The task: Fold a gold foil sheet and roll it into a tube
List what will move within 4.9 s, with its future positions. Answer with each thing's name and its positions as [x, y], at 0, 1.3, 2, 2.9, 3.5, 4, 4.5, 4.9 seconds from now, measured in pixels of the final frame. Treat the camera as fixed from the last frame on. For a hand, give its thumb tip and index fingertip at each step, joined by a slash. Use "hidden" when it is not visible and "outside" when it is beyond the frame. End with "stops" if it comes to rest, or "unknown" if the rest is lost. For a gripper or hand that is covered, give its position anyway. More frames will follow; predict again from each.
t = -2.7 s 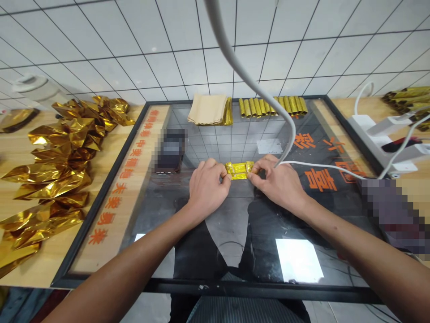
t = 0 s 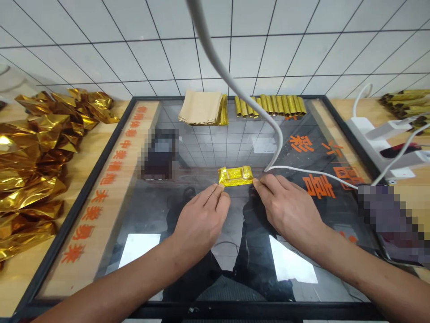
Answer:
gold foil sheet: [236, 176] [228, 195] [238, 194] [234, 191] [233, 185] stops
left hand: [221, 204]/[226, 200] [219, 204]/[224, 159] [233, 190]/[227, 157] [226, 183]/[220, 184] [213, 178]/[214, 180] [214, 181]/[223, 179] [213, 173]/[220, 166] [215, 172]/[221, 174]
right hand: [267, 193]/[258, 189] [249, 180]/[247, 167] [248, 186]/[247, 178] [246, 180]/[247, 182] [244, 176]/[245, 179] [247, 173]/[247, 177] [248, 171]/[245, 173] [250, 174]/[243, 177]

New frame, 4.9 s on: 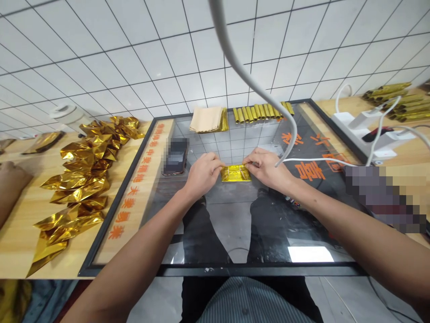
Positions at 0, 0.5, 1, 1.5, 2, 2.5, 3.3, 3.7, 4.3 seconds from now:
left hand: [219, 167]/[225, 168] [218, 173]/[223, 173] [223, 169]/[225, 171] [219, 166]/[223, 168] [218, 168]/[223, 170] [220, 180]/[228, 175] [222, 171]/[227, 171] stops
right hand: [248, 165]/[243, 168] [245, 164]/[247, 168] [246, 169]/[246, 168] [244, 165]/[240, 166] [253, 164]/[247, 165] [258, 175]/[243, 172] [250, 170]/[241, 171] stops

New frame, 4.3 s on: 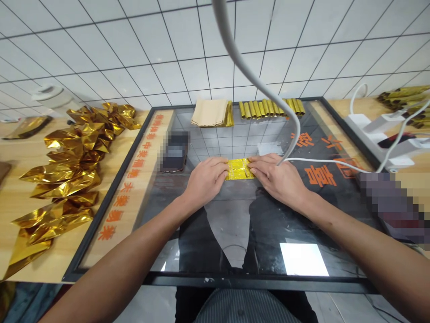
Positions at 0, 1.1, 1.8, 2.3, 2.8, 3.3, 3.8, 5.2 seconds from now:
left hand: [225, 171]/[230, 173] [225, 177]/[230, 173] [230, 182]/[232, 179] [229, 177]/[230, 176] [231, 180]/[231, 174] [229, 176]/[230, 174] [230, 177]/[229, 178] [233, 179]/[230, 180]
right hand: [255, 169]/[249, 169] [269, 178]/[249, 167] [257, 181]/[252, 179] [258, 180]/[251, 175] [258, 176]/[251, 174] [259, 174]/[252, 172] [257, 175]/[254, 176] [255, 175]/[252, 176]

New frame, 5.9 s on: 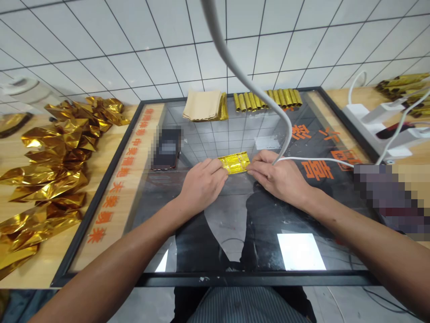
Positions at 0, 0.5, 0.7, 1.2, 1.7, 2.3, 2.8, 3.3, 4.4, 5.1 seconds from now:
left hand: [226, 175]/[223, 178] [227, 177]/[225, 176] [226, 175]/[223, 177] [222, 176]/[222, 176] [219, 168]/[220, 175] [217, 168]/[218, 175] [218, 168]/[217, 174] [218, 168]/[217, 174] [217, 168]/[220, 169] [245, 183]/[237, 173]
right hand: [251, 172]/[248, 174] [250, 172]/[246, 173] [251, 171]/[246, 172] [251, 170]/[246, 171] [249, 162]/[249, 168] [247, 161]/[251, 166] [247, 160]/[251, 165] [246, 160]/[251, 165] [248, 161]/[251, 161] [249, 160]/[251, 161]

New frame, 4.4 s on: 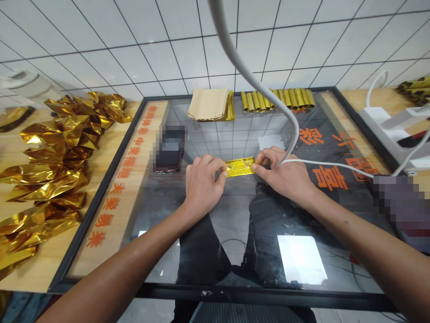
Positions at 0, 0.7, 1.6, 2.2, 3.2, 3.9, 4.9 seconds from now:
left hand: [222, 172]/[225, 173] [252, 189]/[243, 178] [253, 187]/[249, 172] [244, 192]/[237, 177] [235, 192]/[233, 179] [241, 188]/[236, 176] [238, 189]/[227, 176]
right hand: [255, 165]/[259, 166] [256, 164]/[258, 166] [267, 178]/[260, 174] [262, 185]/[249, 173] [262, 185]/[250, 174] [254, 181]/[243, 170] [266, 182]/[256, 170]

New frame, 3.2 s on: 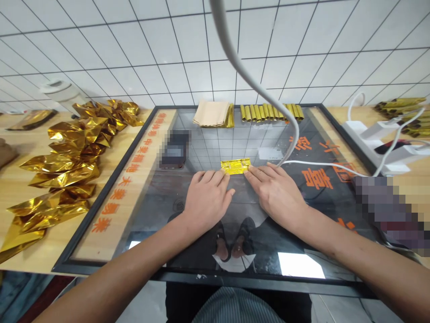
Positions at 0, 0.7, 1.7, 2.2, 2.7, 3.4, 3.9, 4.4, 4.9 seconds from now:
left hand: [232, 189]/[230, 178] [236, 185]/[233, 175] [234, 186]/[225, 176] [229, 187]/[226, 175] [241, 196]/[243, 188] [241, 196]/[243, 183] [239, 195]/[237, 179] [243, 192]/[237, 177] [238, 189]/[231, 173]
right hand: [255, 183]/[245, 174] [248, 180]/[240, 170] [259, 181]/[251, 170] [261, 180]/[254, 172] [260, 179]/[254, 173] [252, 185]/[243, 175] [256, 184]/[249, 174] [250, 183]/[241, 170] [254, 181]/[246, 170]

